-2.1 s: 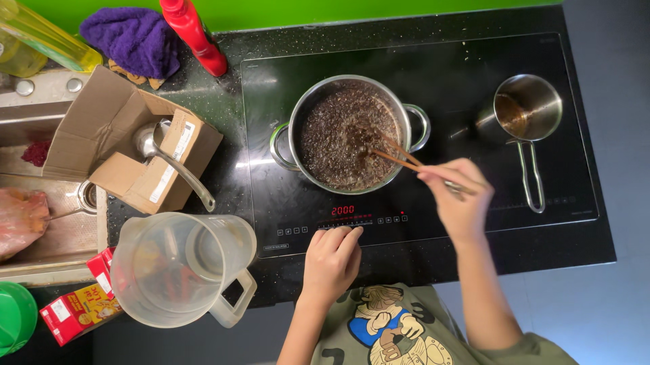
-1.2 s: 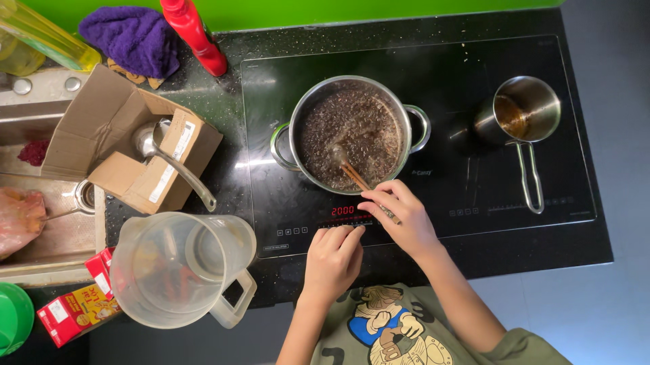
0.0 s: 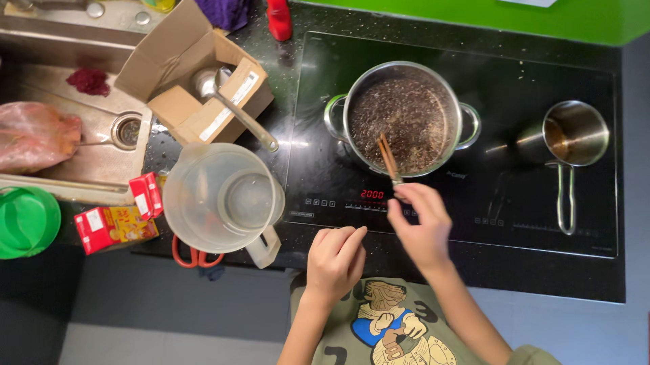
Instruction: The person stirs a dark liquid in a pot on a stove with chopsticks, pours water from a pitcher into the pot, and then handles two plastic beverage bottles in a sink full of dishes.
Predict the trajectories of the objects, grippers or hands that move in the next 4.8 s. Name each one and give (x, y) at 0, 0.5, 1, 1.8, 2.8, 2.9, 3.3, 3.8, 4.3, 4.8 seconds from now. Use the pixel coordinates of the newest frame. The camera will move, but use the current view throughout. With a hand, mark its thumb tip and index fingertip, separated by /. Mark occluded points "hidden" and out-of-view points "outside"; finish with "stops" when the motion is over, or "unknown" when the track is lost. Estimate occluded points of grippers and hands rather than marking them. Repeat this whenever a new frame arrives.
pair of wooden chopsticks: (391, 164) (423, 206) stops
translucent plastic pitcher: (223, 200) (223, 200) (223, 200) (275, 279) (493, 334) (511, 327) (494, 316) (384, 343) (285, 331) (258, 276)
left hand: (358, 244)/(362, 228) (352, 256)/(355, 239) (345, 293)/(345, 286) (292, 339)/(268, 343) outside (475, 362)/(455, 360) (472, 357)/(455, 358) (365, 364)/(346, 363) (316, 348)/(255, 339) (304, 305)/(260, 280)
right hand: (391, 202)/(398, 185) (357, 215)/(361, 190) (339, 272)/(331, 257) (337, 278)/(333, 276) (496, 330)/(496, 310) (494, 318)/(491, 303) (480, 306)/(478, 290) (420, 309)/(402, 299) (347, 297)/(343, 293) (324, 285)/(311, 272)

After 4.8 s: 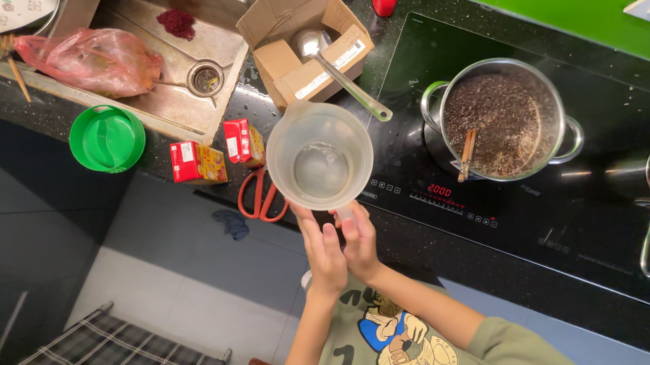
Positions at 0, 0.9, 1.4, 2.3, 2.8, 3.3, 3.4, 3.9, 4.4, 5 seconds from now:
pair of wooden chopsticks: (467, 155) (463, 164) (507, 168) (507, 166) (501, 171) (494, 169) (493, 169) (477, 171) (466, 171) (465, 169)
translucent plastic pitcher: (319, 159) (382, 100) stops
left hand: (330, 225)/(292, 195) (422, 244)/(439, 233) (420, 225)/(438, 213) (425, 222)/(441, 211) (423, 221)/(439, 210) (442, 230)/(456, 201) (443, 230)/(458, 200) (442, 226)/(460, 209) (437, 216)/(447, 206) (431, 213)/(440, 203)
right hand: (348, 221)/(335, 212) (430, 194)/(440, 181) (502, 211)/(512, 208) (493, 215)/(503, 211) (481, 215)/(493, 213) (468, 212)/(483, 210) (468, 211)/(480, 208) (450, 216)/(455, 204) (436, 215)/(443, 201) (435, 212)/(444, 195)

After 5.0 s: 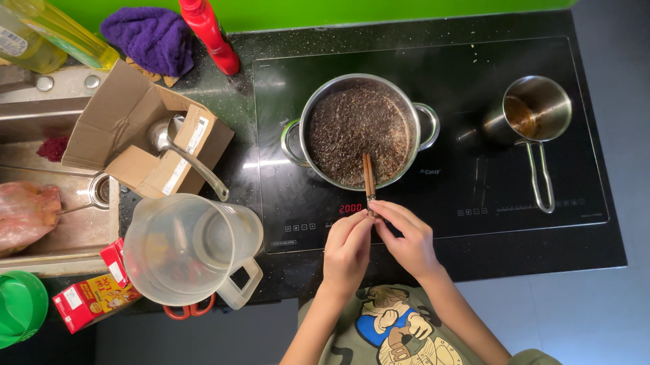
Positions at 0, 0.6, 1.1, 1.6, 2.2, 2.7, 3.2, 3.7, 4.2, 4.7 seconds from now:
pair of wooden chopsticks: (370, 182) (369, 177) (369, 179) (374, 187) (375, 194) (394, 183) (356, 167) (397, 161) (377, 185) (376, 174)
left hand: (369, 227)/(370, 217) (370, 233)/(373, 215) (370, 234)/(375, 217) (377, 235)/(374, 208) (383, 234)/(386, 216) (372, 231)/(369, 214) (365, 233)/(368, 217) stops
right hand: (376, 219)/(374, 203) (375, 218)/(372, 202) (376, 216)/(375, 201) (378, 225)/(386, 218) (382, 218)/(377, 201) (407, 198)/(409, 193) (365, 183)/(360, 172) (402, 172)/(401, 166) (390, 197)/(387, 191) (392, 197)/(376, 182)

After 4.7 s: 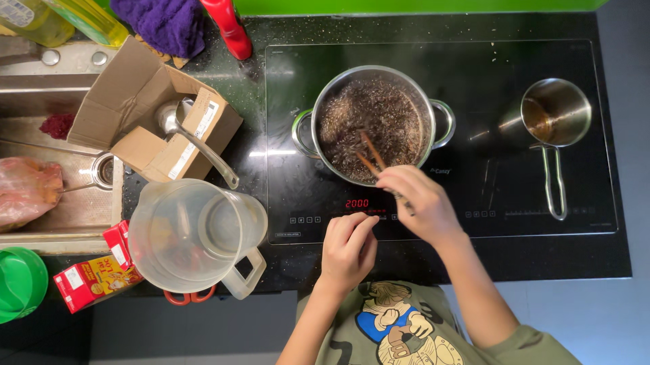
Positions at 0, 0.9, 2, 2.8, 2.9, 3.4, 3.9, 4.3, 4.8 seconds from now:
pair of wooden chopsticks: (382, 173) (387, 184) (411, 178) (416, 183) stops
translucent plastic pitcher: (198, 235) (198, 235) (198, 235) (198, 235) (198, 235) (226, 253) (315, 314) (431, 290) (489, 254)
left hand: (369, 232)/(374, 216) (369, 233)/(374, 219) (369, 235)/(375, 220) (339, 292)/(340, 283) (321, 308)/(318, 302) (281, 357)/(277, 357) outside/(298, 356) (420, 354)/(412, 356) (453, 280)/(467, 279)
right hand: (397, 196)/(382, 181) (399, 200)/(394, 195) (415, 184)/(413, 178) (361, 268)/(359, 262) (318, 284)/(311, 267) (281, 274)/(287, 283) (374, 327)/(369, 312) (439, 299)/(446, 285) (528, 289)/(539, 288)

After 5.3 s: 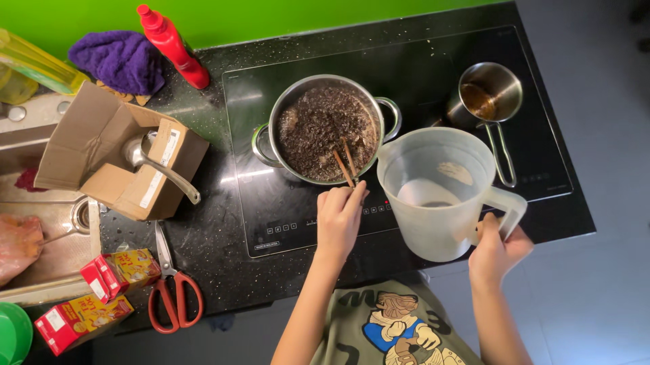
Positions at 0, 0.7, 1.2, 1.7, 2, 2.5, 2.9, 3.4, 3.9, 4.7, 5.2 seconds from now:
pair of wooden chopsticks: (349, 173) (321, 179) (318, 177) (318, 180) (317, 180) (316, 182) (316, 181) (314, 183) (316, 182) (340, 170) (339, 165)
translucent plastic pitcher: (438, 193) (418, 170) (417, 158) (416, 152) (418, 149) (415, 135) (410, 123) (405, 117) (397, 149) (429, 182) (332, 268)
left hand: (365, 198)/(365, 183) (321, 193)/(313, 185) (315, 191)/(308, 184) (316, 193)/(307, 186) (316, 195)/(308, 188) (316, 196)/(307, 189) (317, 197)/(308, 189) (314, 198)/(307, 190) (317, 198)/(309, 191) (344, 209)/(337, 195) (290, 270)/(297, 258)
right hand: (490, 217)/(485, 227) (471, 177)/(479, 187) (460, 159)/(470, 163) (458, 150)/(469, 152) (444, 148)/(462, 143) (431, 130)/(444, 126) (407, 139)/(422, 125) (396, 145)/(411, 133) (476, 150)/(474, 153) (527, 247)/(508, 225) (450, 258)/(428, 248)

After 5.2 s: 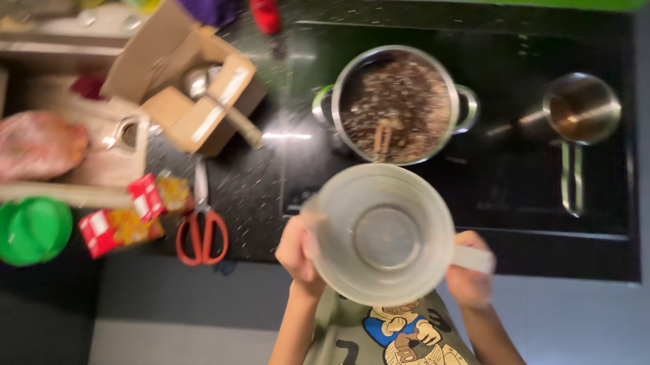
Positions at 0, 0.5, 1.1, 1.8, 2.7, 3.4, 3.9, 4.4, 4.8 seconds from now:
translucent plastic pitcher: (383, 234) (288, 251) (245, 198) (233, 99) (233, 99) (233, 99) (233, 99) (233, 99) hidden
left hand: (315, 232)/(323, 222) (194, 311)/(201, 267) (193, 299)/(168, 260) (244, 287)/(236, 280) (231, 315)/(230, 309) (206, 292)/(207, 285) (162, 257)/(164, 251) (19, 263)/(24, 258) outside
right hand: (470, 265)/(448, 250) (351, 285)/(317, 286) (281, 261)/(263, 259) (284, 263)/(278, 249) (271, 311)/(267, 304) (259, 284)/(258, 275) (191, 251)/(192, 247) (57, 234)/(58, 232) (18, 179)/(18, 174)

